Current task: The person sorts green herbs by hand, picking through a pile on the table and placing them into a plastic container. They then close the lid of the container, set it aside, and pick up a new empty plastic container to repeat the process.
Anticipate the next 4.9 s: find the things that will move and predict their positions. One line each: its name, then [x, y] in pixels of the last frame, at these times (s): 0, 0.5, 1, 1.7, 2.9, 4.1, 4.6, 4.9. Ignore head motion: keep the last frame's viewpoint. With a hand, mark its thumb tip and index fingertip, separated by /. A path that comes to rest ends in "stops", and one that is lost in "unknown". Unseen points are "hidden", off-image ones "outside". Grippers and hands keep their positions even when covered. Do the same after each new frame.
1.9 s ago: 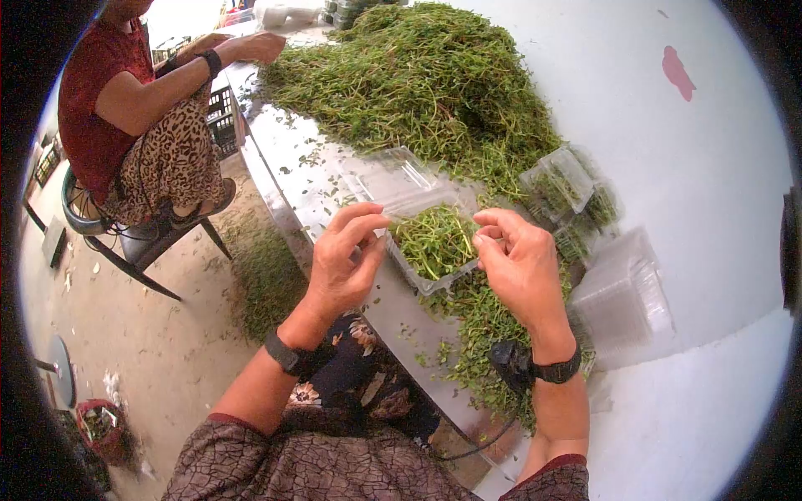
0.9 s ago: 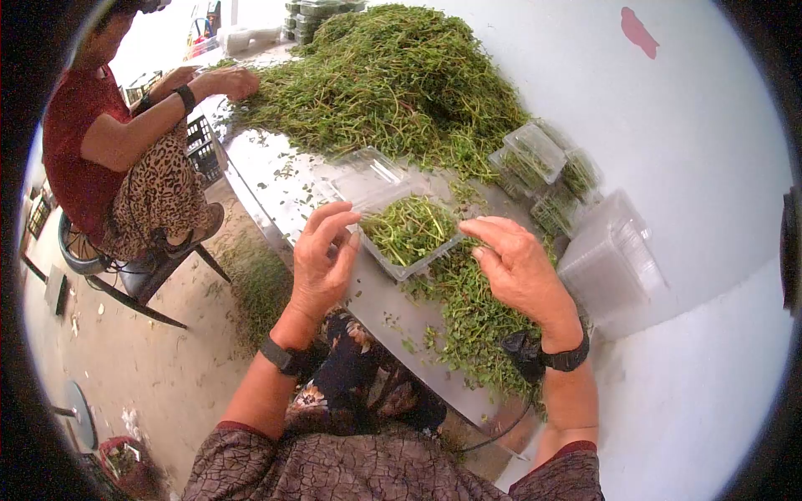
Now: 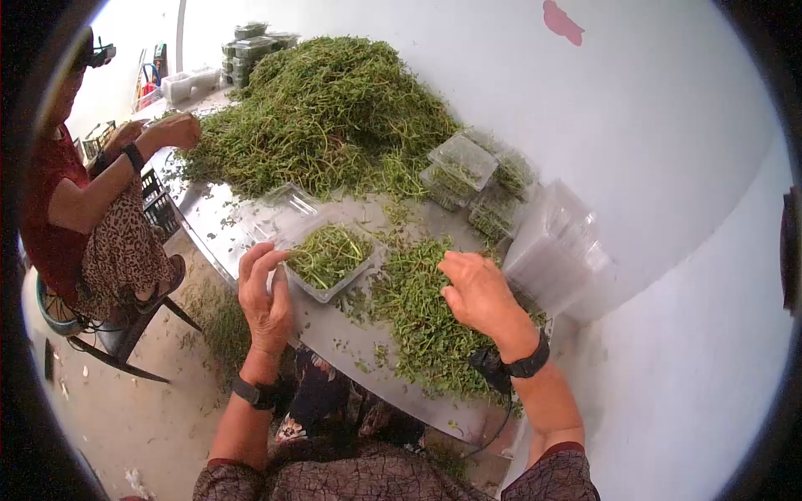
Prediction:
right hand: [448, 289]/[451, 281] [474, 280]/[476, 278] [434, 288]/[442, 253] [468, 304]/[469, 276] [488, 281]/[475, 262] [497, 302]/[504, 304] [490, 299]/[496, 296] [494, 309]/[498, 303]

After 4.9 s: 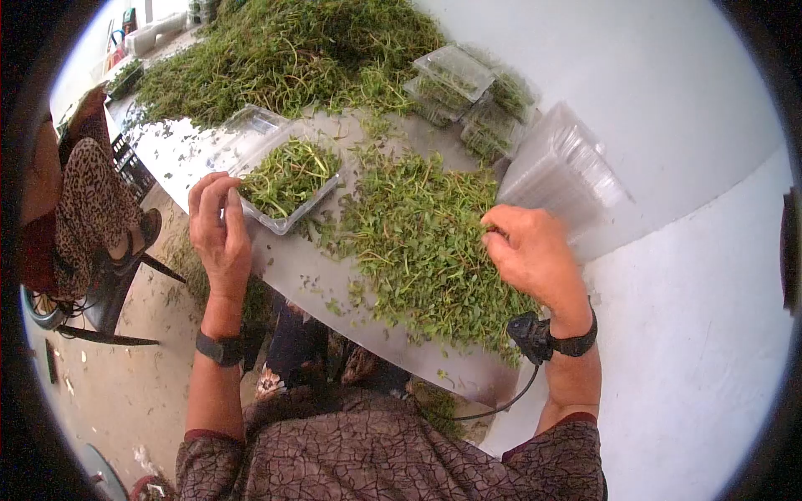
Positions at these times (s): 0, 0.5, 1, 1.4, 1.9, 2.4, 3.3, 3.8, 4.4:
small bunch of green herbs: hidden [467, 255] [448, 197] [307, 157] hidden hidden hidden hidden hidden
green herb sprig: hidden hidden hidden hidden hidden hidden hidden [439, 168] [321, 134]
right hand: [492, 237]/[496, 230] [471, 256]/[477, 253] [465, 205]/[467, 205] [338, 158]/[332, 145] [450, 190]/[450, 177] [466, 203]/[467, 188] [444, 176]/[434, 168] [454, 178]/[450, 174] [335, 115]/[334, 118]

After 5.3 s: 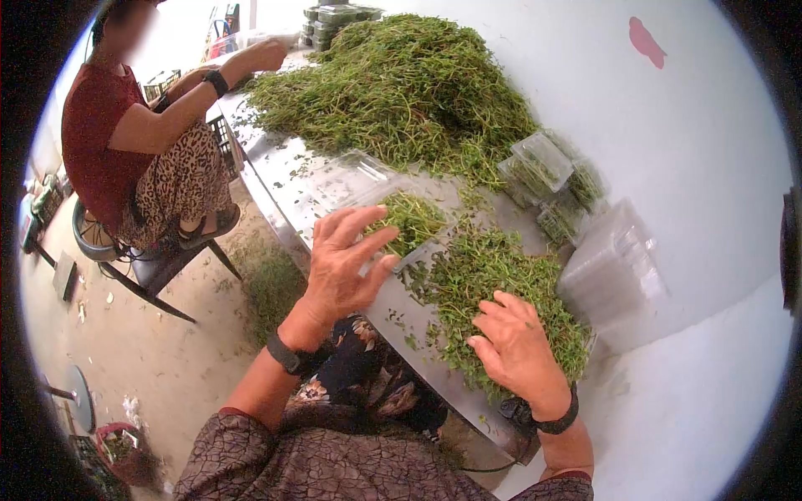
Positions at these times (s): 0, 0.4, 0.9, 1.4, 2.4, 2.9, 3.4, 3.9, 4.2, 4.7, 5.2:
clear plastic clamshell container: [393, 215] [393, 215] [391, 215] [398, 243] [389, 249] [396, 245] [400, 249] [397, 248] [406, 250] [395, 250] [392, 249]
left hand: [382, 252]/[387, 230] [395, 274]/[389, 257] [381, 282]/[390, 259] [350, 304]/[375, 290] [309, 256]/[339, 232] [370, 289]/[375, 258] [367, 259]/[380, 226] [369, 247]/[378, 226] [391, 244]/[401, 226] [341, 218]/[360, 205] [311, 222]/[331, 223]
right hand: [477, 341]/[480, 324] [508, 363]/[515, 356] [456, 312]/[450, 278] [446, 339]/[428, 303] [449, 329]/[430, 294] [442, 316]/[424, 282] [457, 291]/[447, 251] [463, 295]/[455, 254] [454, 309]/[444, 270] [474, 300]/[459, 263] [462, 308]/[446, 276]

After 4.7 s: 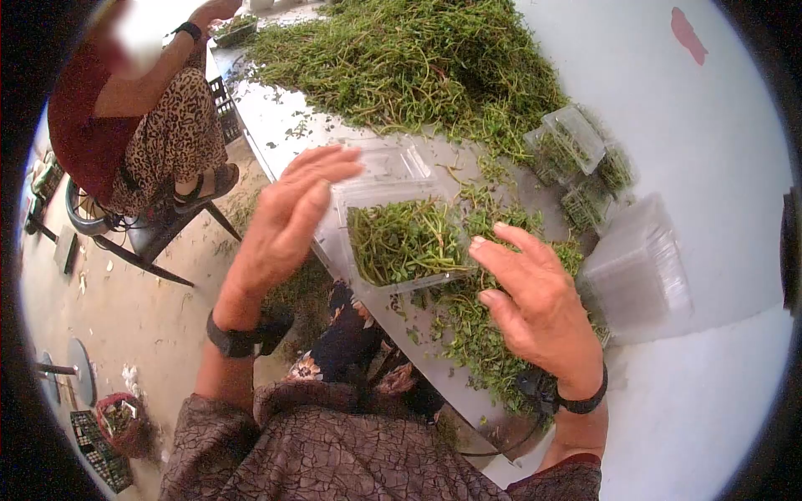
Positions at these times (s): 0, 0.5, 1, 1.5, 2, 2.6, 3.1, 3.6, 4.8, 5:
green herb sprig: hidden hidden hidden hidden hidden hidden [480, 112] [409, 231] hidden hidden
long green herb stem: hidden hidden hidden hidden hidden hidden hidden hidden [508, 100] [500, 116]
left hand: [334, 190]/[361, 173] [301, 192]/[327, 191] [338, 186]/[332, 158] [342, 183]/[343, 161] [332, 185]/[334, 173] [331, 185]/[334, 174] [334, 186]/[332, 172] [333, 180]/[333, 170] [329, 184]/[329, 161] [330, 186]/[328, 161]
right hand: [491, 297]/[478, 252] [476, 306]/[461, 268] [463, 306]/[448, 270] [516, 209]/[512, 183] [473, 108]/[482, 102] [462, 111]/[465, 109] [486, 109]/[488, 120] [432, 226]/[429, 216] [494, 134]/[501, 132] [502, 131]/[505, 129]

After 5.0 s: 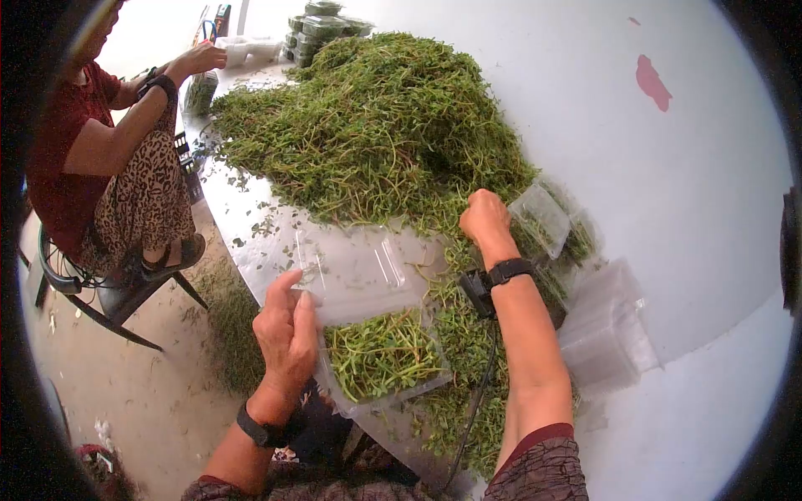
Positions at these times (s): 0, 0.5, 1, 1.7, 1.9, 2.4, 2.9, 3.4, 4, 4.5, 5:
clear plastic clamshell container: [377, 336] [376, 335] [378, 332] [379, 335] [380, 334] [379, 335] [383, 354] [399, 366] [400, 351] [374, 357] [371, 354]
long green herb stem: [466, 200] [484, 239] [499, 271] [475, 297] [422, 329] hidden hidden hidden hidden hidden hidden
left hand: [302, 299]/[298, 272] [302, 296]/[300, 275] [301, 295]/[300, 276] [303, 292]/[302, 277] [303, 291]/[305, 275] [304, 293]/[304, 278] [357, 358]/[363, 320] [363, 396]/[364, 373] [372, 405]/[373, 375] [292, 396]/[309, 361] [339, 408]/[347, 372]
right hand: [467, 216]/[470, 213] [487, 239]/[507, 257] [514, 277]/[506, 264] [506, 304]/[493, 291] [449, 334]/[438, 317] [451, 366]/[445, 343] [415, 409]/[411, 379] [454, 406]/[452, 375] [441, 402]/[431, 374] [436, 394]/[427, 362] [406, 406]/[391, 385]

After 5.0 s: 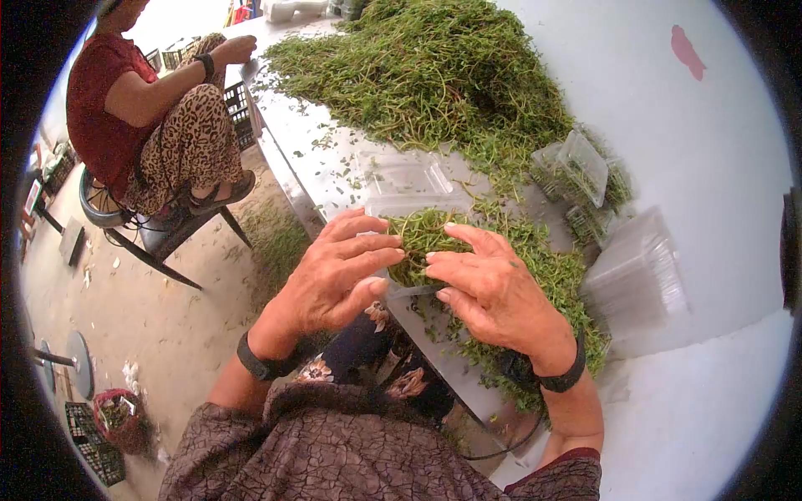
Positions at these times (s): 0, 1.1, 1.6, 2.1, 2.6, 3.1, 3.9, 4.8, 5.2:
clear plastic clamshell container: [420, 235] [425, 234] [426, 234] [430, 243] [440, 260] [426, 261] [408, 257] [392, 358] [388, 386]
left hand: [384, 286]/[395, 255] [324, 190]/[335, 180] [361, 188]/[349, 175] [369, 209]/[378, 183] [364, 264]/[395, 229] [370, 246]/[380, 238] [378, 297]/[376, 283] [369, 295]/[367, 298] [364, 334]/[356, 333]
right hand: [448, 294]/[436, 270] [490, 289]/[483, 260] [485, 306]/[477, 278] [494, 306]/[494, 273] [493, 331]/[497, 299] [456, 329]/[461, 314] [468, 289]/[456, 292] [473, 364]/[465, 353] [469, 389]/[461, 378]

